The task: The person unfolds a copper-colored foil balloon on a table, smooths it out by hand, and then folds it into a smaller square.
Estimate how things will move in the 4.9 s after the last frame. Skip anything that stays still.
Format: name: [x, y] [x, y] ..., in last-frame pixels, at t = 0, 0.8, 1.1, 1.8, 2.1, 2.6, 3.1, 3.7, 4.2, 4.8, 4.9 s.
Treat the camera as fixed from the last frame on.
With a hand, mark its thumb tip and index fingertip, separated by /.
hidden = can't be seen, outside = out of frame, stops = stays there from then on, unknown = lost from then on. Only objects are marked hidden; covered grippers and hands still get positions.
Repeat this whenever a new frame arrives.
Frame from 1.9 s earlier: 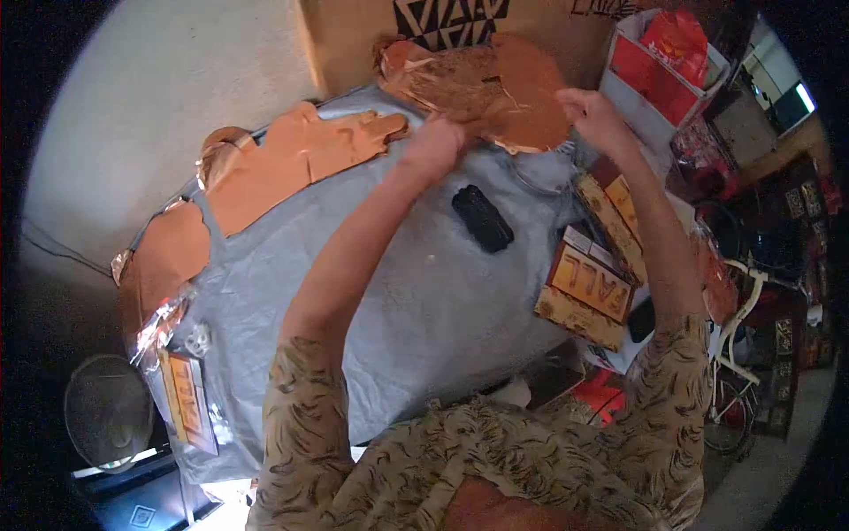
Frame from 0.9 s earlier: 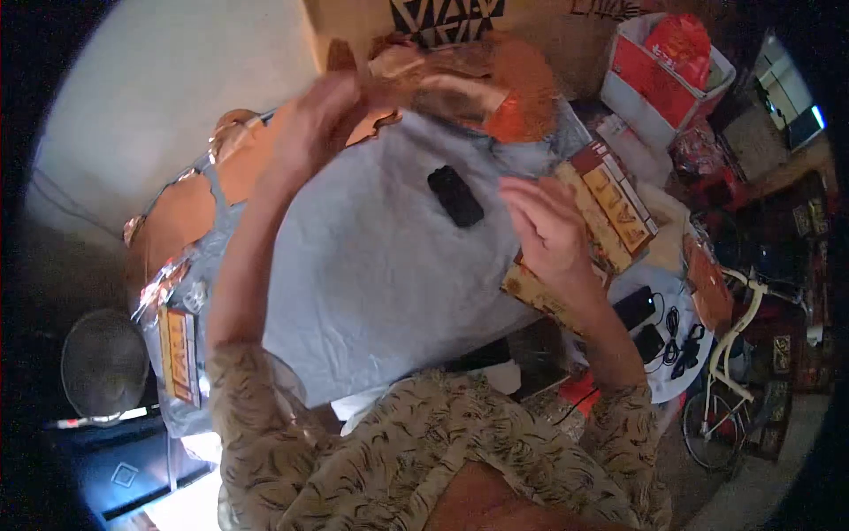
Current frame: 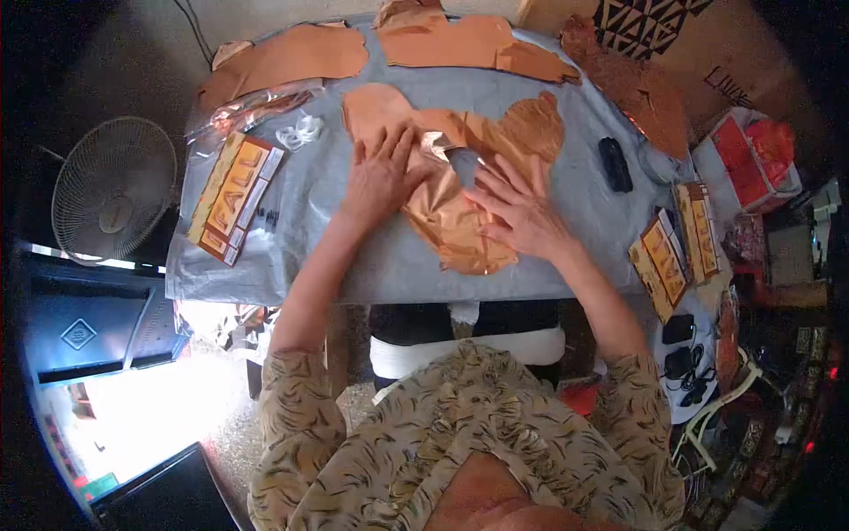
white bundle of plastic bags: [467, 350] [467, 350] [467, 350] [470, 359] [442, 341] [455, 337] [464, 323] [393, 308] stops
left hand: [426, 174]/[416, 133] [430, 181]/[404, 130] [411, 166]/[394, 128] [395, 359]/[388, 334] [346, 335]/[337, 323] [375, 352]/[361, 315] [370, 327]/[366, 314] [333, 74]/[333, 72] [323, 58]/[314, 56] stops
right hand: [484, 233]/[467, 193] [508, 175]/[513, 140] [509, 168]/[517, 134] [552, 339]/[549, 324] [583, 322]/[584, 307] [518, 337]/[510, 316] [568, 351]/[567, 336] [484, 147]/[472, 134] [358, 31]/[347, 15] [328, 60]/[326, 49] [328, 53]/[329, 48]

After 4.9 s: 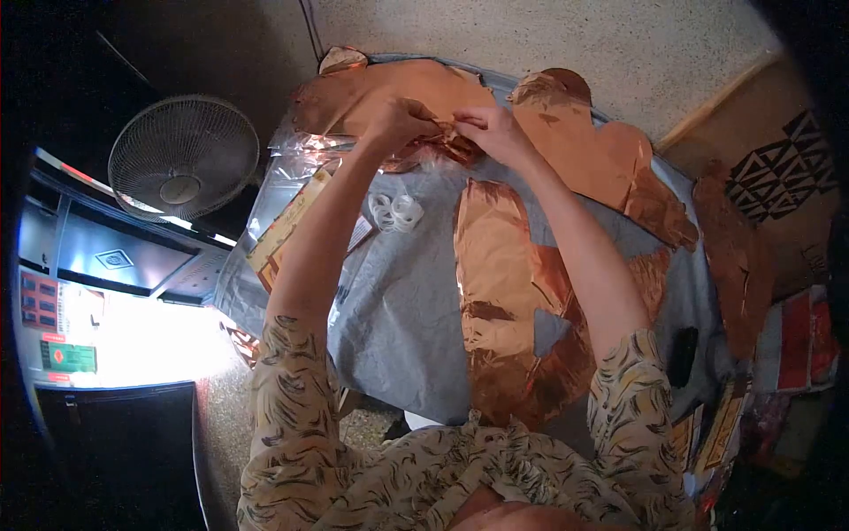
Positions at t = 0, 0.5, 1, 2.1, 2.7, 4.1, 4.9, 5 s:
copper foil letter L balloon: [391, 90] [394, 90] [398, 95] [390, 87] [399, 91] [592, 67] [599, 329] [583, 348]
left hand: [442, 125]/[434, 126] [447, 100]/[439, 102] [435, 168]/[438, 157] [450, 113]/[439, 114] [453, 112]/[445, 114] [392, 87]/[368, 68] [509, 318]/[505, 270] [507, 318]/[502, 270]
right hand: [453, 125]/[455, 113] [453, 117]/[455, 120] [456, 112]/[464, 124] [451, 108]/[453, 106] [459, 135]/[459, 125] [770, 108]/[766, 89] [543, 423]/[549, 413] [529, 443]/[542, 421]

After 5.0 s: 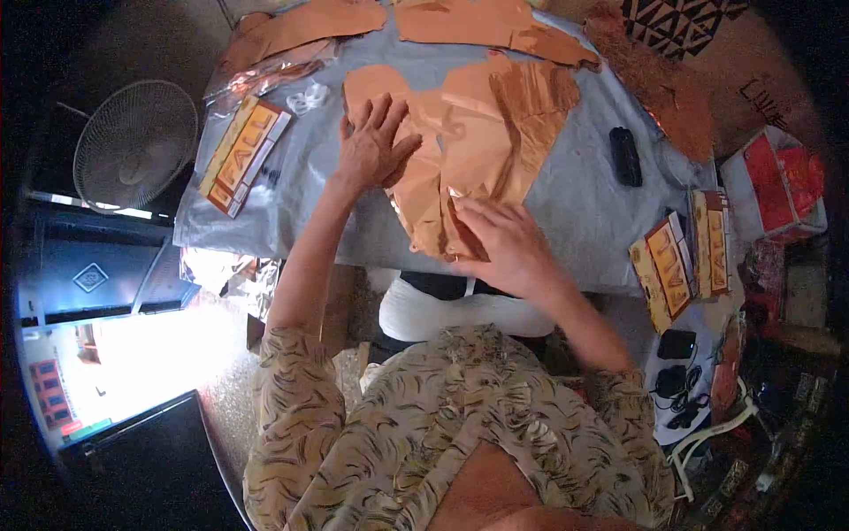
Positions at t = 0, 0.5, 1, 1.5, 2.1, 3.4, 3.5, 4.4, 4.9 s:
left hand: [417, 141]/[401, 105] [405, 139]/[400, 110] [405, 154]/[407, 128] [395, 224]/[397, 213] [397, 268]/[396, 250] [430, 198]/[424, 150] [419, 185]/[413, 141] [404, 191]/[393, 148] [394, 176]/[388, 144]
right hand: [472, 244]/[475, 211] [475, 180]/[472, 140] [465, 180]/[464, 142] [464, 183]/[470, 144] [461, 176]/[462, 139] [477, 155]/[484, 120] [478, 153]/[484, 119] [473, 147]/[479, 113] [476, 145]/[481, 111]

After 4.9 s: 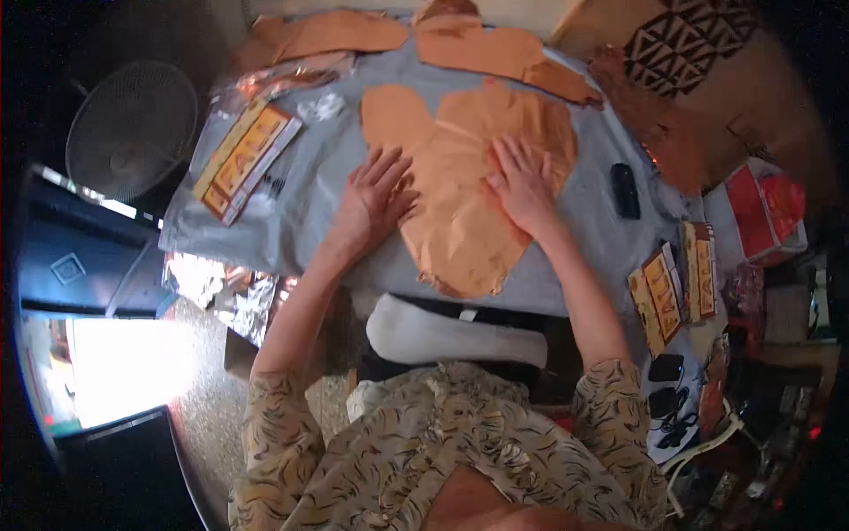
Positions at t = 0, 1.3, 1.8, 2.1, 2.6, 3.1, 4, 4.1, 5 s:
copper foil letter F balloon: [497, 53] [523, 36] outside [512, 105] [479, 140] [493, 152] [564, 171] [546, 163] [521, 196]
left hand: [411, 197]/[407, 163] [540, 36]/[529, 36] outside [495, 143]/[502, 137] [447, 143]/[451, 131] [478, 147]/[486, 124] [527, 75]/[531, 60] [498, 85]/[506, 71] [441, 163]/[441, 150]
right hand: [491, 173]/[498, 140] [532, 90]/[537, 67] [575, 35]/[580, 9] [580, 161]/[599, 79] [536, 246]/[528, 236] [508, 182]/[525, 161] [558, 290]/[559, 283] [536, 279]/[537, 271] [534, 196]/[543, 163]

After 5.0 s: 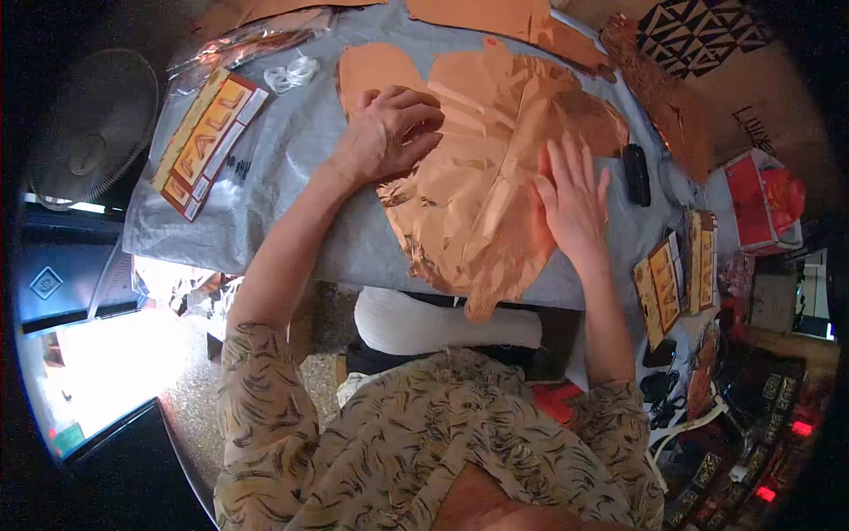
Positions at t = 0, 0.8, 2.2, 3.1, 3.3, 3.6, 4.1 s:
copper foil letter F balloon: [531, 179] [489, 173] [484, 173] [490, 171] [491, 172] [493, 175] [502, 166]
left hand: [435, 137]/[436, 121] [422, 121]/[424, 106] [469, 57]/[444, 56] [476, 56]/[456, 54] [464, 72]/[445, 69] [468, 71]/[454, 63] [468, 46]/[438, 51]
right hand: [542, 178]/[555, 140] [469, 152]/[478, 113] [461, 157]/[472, 118] stops

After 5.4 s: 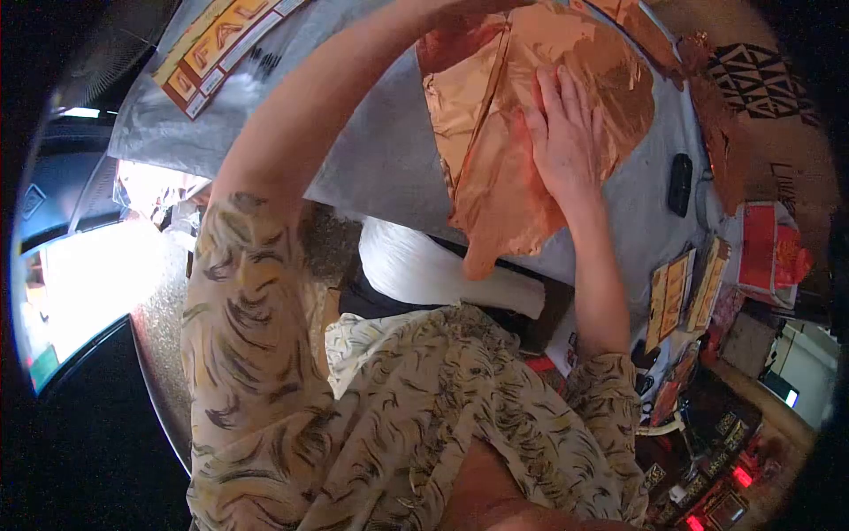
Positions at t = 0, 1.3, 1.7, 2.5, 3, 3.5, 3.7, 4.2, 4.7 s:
copper foil letter A balloon: [455, 96] [455, 96] [455, 96] [482, 69] [555, 88] [550, 79] [546, 77] [540, 90] [536, 101]
copper foil letter F balloon: [537, 133] [563, 131] stops
left hand: outside [473, 229]/[483, 189] [454, 83]/[418, 63] [471, 56]/[418, 50] [561, 65]/[552, 55] [518, 68]/[537, 42] [515, 70]/[536, 44] [517, 78]/[541, 54] [523, 111]/[539, 49]
right hand: [530, 110]/[545, 70] [527, 107]/[545, 68] [529, 107]/[548, 69] [527, 107]/[551, 72] [528, 105]/[551, 72] [530, 110]/[550, 80] [529, 107]/[550, 77] [497, 187]/[496, 150] [483, 231]/[463, 199]

